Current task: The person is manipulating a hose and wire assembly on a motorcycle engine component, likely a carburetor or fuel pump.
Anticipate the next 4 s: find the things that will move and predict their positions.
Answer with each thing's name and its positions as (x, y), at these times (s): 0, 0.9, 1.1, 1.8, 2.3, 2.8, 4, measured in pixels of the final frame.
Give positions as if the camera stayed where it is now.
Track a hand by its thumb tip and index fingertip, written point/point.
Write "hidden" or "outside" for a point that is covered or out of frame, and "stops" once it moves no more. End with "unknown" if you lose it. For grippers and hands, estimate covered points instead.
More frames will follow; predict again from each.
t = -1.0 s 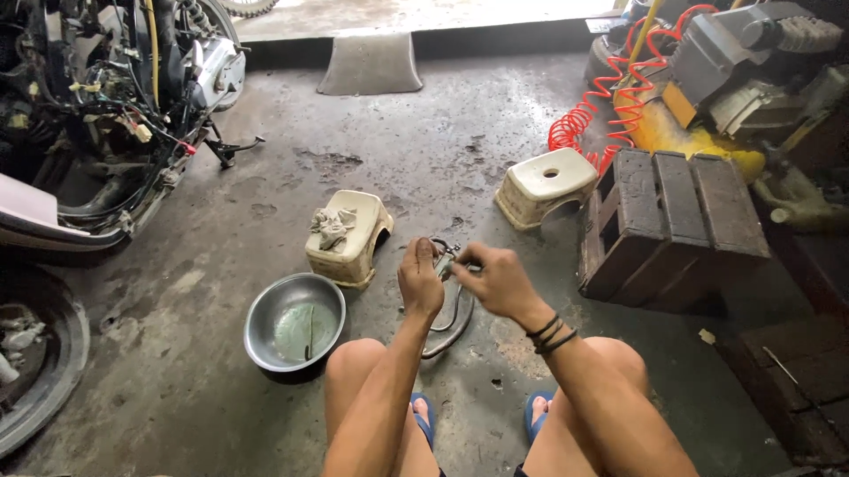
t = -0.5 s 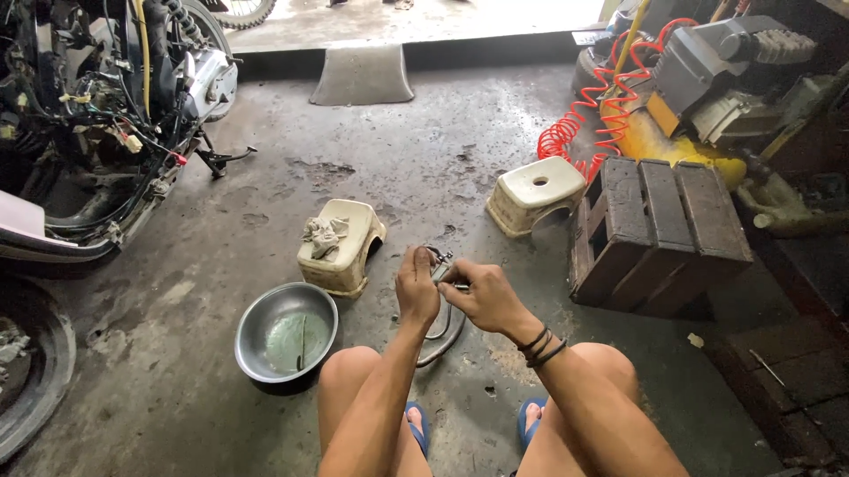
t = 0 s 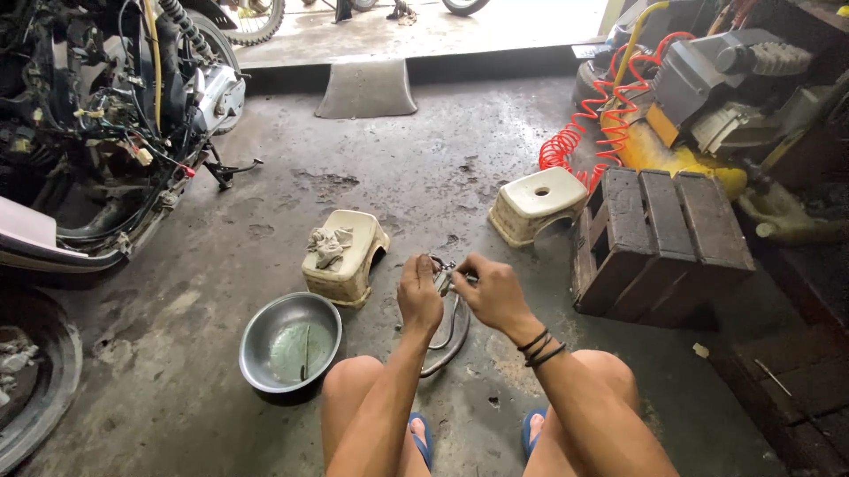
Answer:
right hand: (450, 277)/(459, 274) (449, 278)/(459, 278) (443, 287)/(453, 286) (440, 291)/(450, 289) (456, 279)/(467, 277) (444, 291)/(452, 289) (445, 290)/(452, 285)

